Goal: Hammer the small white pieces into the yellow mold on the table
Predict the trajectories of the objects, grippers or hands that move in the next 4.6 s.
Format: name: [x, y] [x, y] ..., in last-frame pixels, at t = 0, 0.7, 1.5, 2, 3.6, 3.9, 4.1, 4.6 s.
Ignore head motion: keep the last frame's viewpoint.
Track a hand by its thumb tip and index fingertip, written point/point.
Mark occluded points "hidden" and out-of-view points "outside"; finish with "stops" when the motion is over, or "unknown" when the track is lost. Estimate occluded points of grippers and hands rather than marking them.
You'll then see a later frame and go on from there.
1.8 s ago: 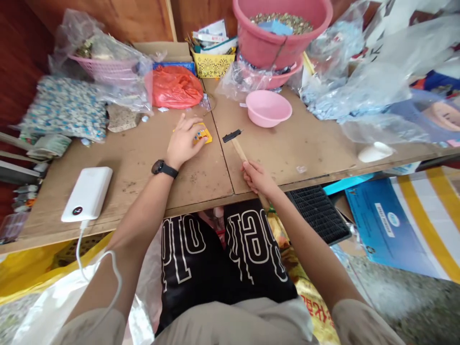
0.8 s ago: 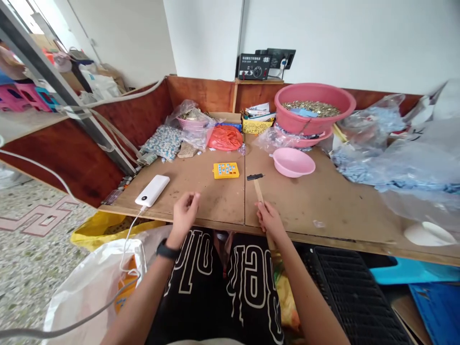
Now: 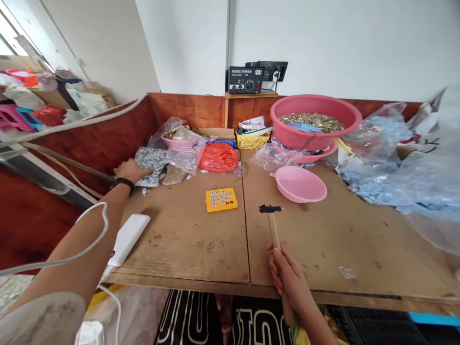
wooden-handled hammer: [276, 244] [286, 266] [267, 296] [254, 269] [224, 196] [227, 203] [230, 201] [241, 211]
clear bag of white and blue pieces: [150, 165] [175, 225] [173, 212] [174, 216] [189, 187] [197, 186] stops
left hand: [159, 168]/[139, 169] [176, 222]/[159, 215] [188, 232]/[192, 235] [185, 209]/[188, 211] [195, 189]/[194, 194] [199, 189]/[197, 194] [198, 188]/[199, 193] [207, 208]/[216, 191]
right hand: [274, 246]/[268, 250] [273, 268]/[283, 280] [260, 297]/[260, 298] [253, 275]/[255, 283] [212, 201]/[215, 199] [212, 206]/[216, 205] [213, 206]/[217, 204] [218, 208]/[221, 205]

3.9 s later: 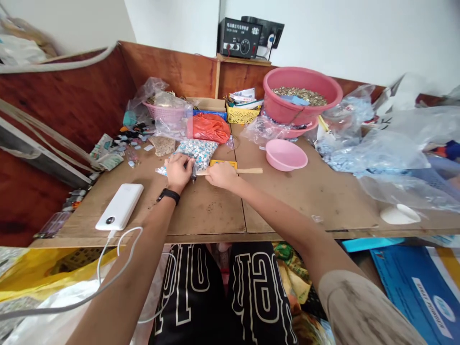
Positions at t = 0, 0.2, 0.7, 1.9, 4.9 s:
wooden-handled hammer: [223, 172] [225, 170] [237, 178] [280, 191] [284, 190]
clear bag of white and blue pieces: [193, 154] [194, 153] [195, 154] [195, 152] [172, 145]
left hand: [194, 158]/[192, 163] [194, 157]/[194, 162] [203, 176]/[211, 160] [205, 174]/[210, 166] [172, 135]/[170, 128]
right hand: [209, 174]/[212, 174] [210, 174]/[212, 173] [215, 175]/[217, 173] [270, 183]/[270, 183] [220, 180]/[214, 179]

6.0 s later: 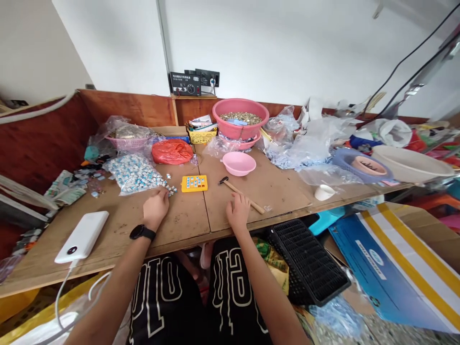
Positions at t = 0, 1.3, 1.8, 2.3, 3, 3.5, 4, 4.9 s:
yellow mold: [194, 183] [194, 183] [174, 178] [188, 189] [184, 196] [196, 198] stops
left hand: [168, 194]/[168, 195] [147, 191]/[144, 193] [174, 180]/[174, 182] [183, 187]/[182, 188] [170, 206]/[175, 206] [172, 217]/[177, 217] [166, 214]/[167, 211] [165, 215]/[169, 218]

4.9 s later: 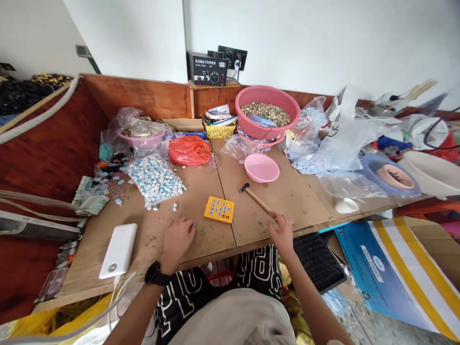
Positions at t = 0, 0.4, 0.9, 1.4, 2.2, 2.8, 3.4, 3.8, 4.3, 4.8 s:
wooden-handled hammer: [260, 202] [259, 203] [271, 229] [251, 230] [258, 233] [265, 241] [250, 251] [261, 245] [263, 246] [267, 243]
left hand: [192, 226]/[195, 227] [225, 216]/[227, 220] [225, 216]/[227, 220] [207, 228]/[208, 225] [179, 221]/[179, 220] [185, 222]/[183, 221] [202, 221]/[199, 220] [225, 212]/[226, 211] [228, 214]/[229, 216] [230, 213]/[228, 216]
right hand: [270, 221]/[270, 213] [264, 210]/[264, 209] [276, 240]/[271, 248] [257, 242]/[252, 240] [262, 245]/[262, 246] [257, 258]/[247, 251] [247, 270]/[246, 271] [258, 265]/[254, 263] [262, 265]/[258, 263] [264, 260]/[262, 256]

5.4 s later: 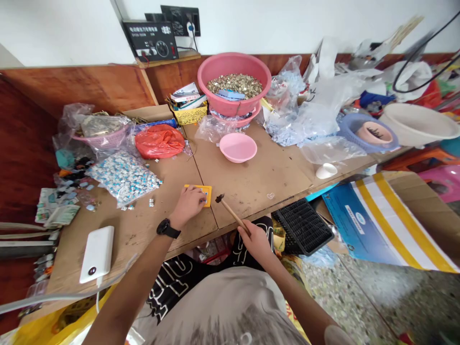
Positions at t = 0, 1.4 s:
wooden-handled hammer: [236, 218] [229, 183]
left hand: [204, 201]/[206, 204] [188, 233]/[180, 216]
right hand: [240, 229]/[238, 228] [236, 192]/[236, 183]

